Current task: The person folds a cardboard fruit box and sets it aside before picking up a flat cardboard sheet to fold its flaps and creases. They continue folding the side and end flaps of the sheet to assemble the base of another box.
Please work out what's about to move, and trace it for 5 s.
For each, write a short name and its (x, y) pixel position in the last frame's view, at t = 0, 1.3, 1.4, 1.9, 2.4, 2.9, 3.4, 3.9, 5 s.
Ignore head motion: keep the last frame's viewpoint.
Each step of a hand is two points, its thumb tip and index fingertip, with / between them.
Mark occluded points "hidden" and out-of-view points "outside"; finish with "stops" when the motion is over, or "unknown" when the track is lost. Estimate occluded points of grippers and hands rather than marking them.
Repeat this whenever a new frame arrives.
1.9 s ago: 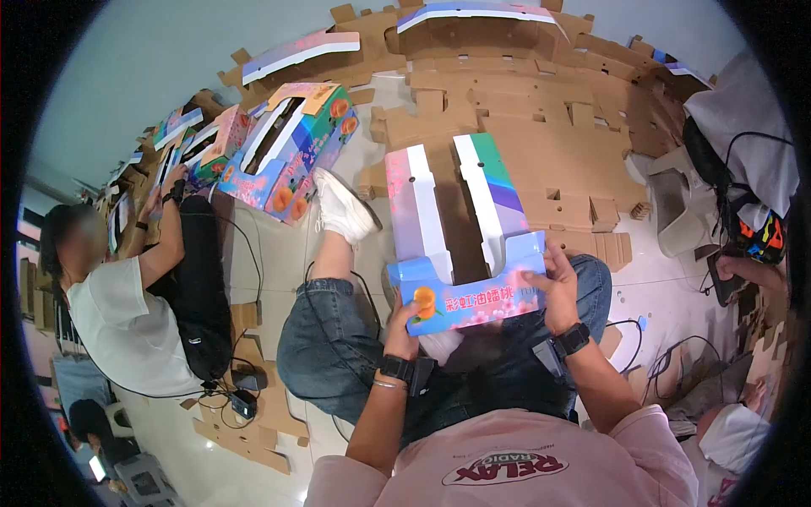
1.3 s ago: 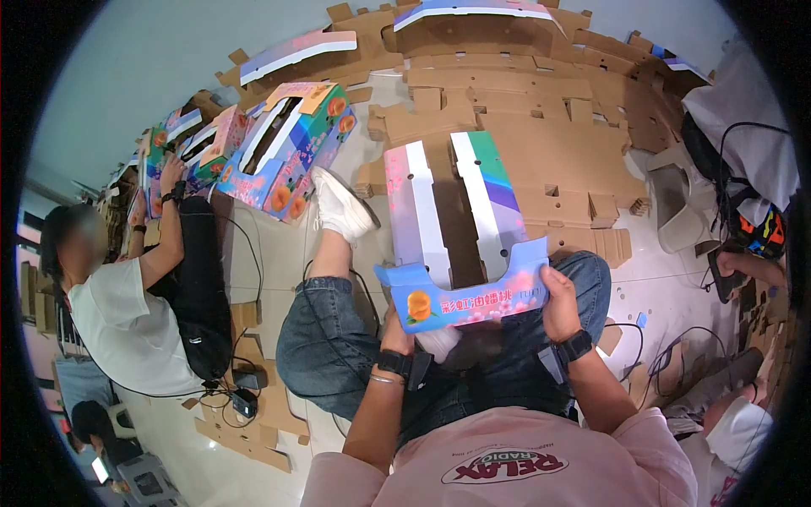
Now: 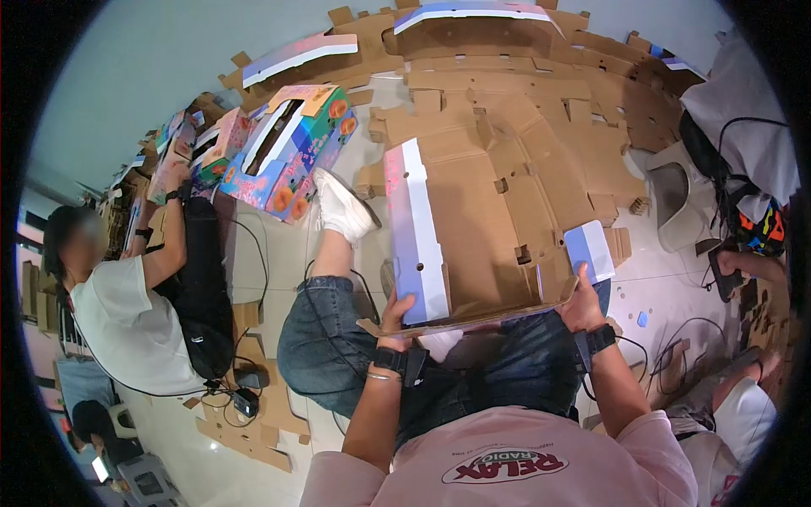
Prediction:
colorful cardboard fruit box: (471, 231) (468, 231) (469, 231) (469, 232) (465, 236) (465, 223) (491, 112) (501, 148) (497, 151)
left hand: (409, 295)/(412, 279) (430, 301)/(413, 260) (430, 299)/(409, 260) (424, 290)/(398, 243) (403, 277)/(370, 233) (374, 302)/(376, 271) (460, 265)/(446, 237) (421, 245)/(400, 232) (413, 251)/(387, 239)
right hand: (583, 263)/(555, 262) (546, 279)/(524, 272) (546, 276)/(527, 270) (549, 279)/(533, 276) (548, 280)/(529, 280) (556, 271)/(537, 279) (623, 213)/(597, 202) (583, 221)/(585, 210) (616, 236)/(633, 248)

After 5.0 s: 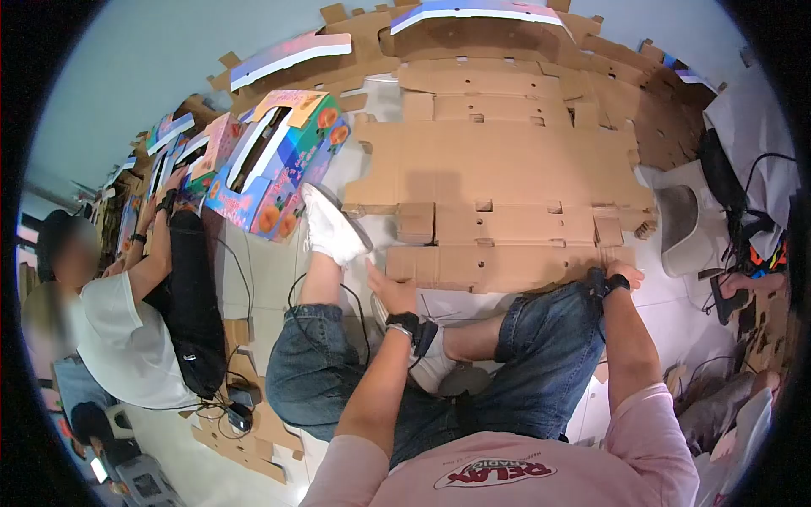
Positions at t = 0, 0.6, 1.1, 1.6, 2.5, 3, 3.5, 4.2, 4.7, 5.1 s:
colorful cardboard fruit box: (499, 170) (510, 167) (513, 169) (509, 171) (507, 177) (504, 174) (511, 172) stops
left hand: (406, 277)/(379, 264) (422, 292)/(411, 247) (416, 281)/(419, 245) (422, 273)/(421, 244) (419, 268)/(417, 250) (419, 273)/(421, 252) (422, 273)/(423, 252) (420, 281)/(422, 250) (441, 247)/(428, 208) (457, 275)/(430, 226)
right hand: (620, 261)/(636, 274) (603, 256)/(609, 247) (610, 272)/(609, 254) (601, 274)/(603, 251) (601, 275)/(605, 258) (602, 275)/(604, 258) (604, 273)/(608, 252) (585, 267)/(604, 240) (580, 265)/(603, 234) (577, 265)/(603, 233)

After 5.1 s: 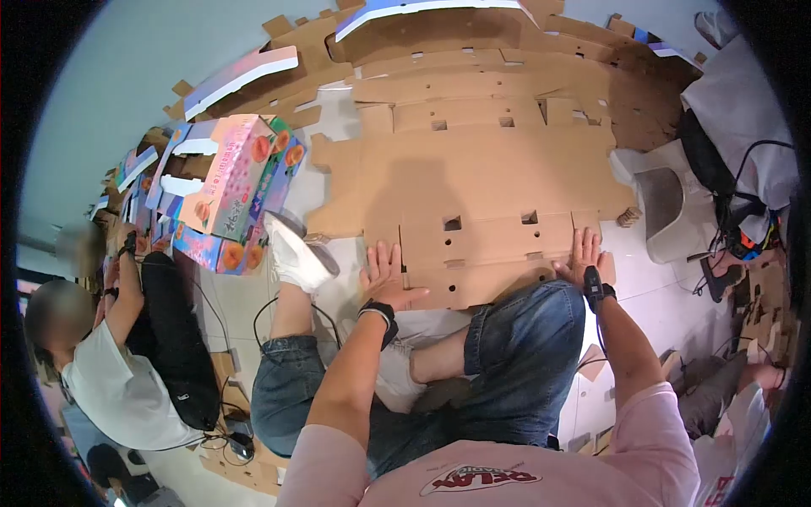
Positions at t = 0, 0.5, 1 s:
right hand: (554, 268)/(579, 230) (481, 251)/(495, 225) (449, 263)/(475, 235)

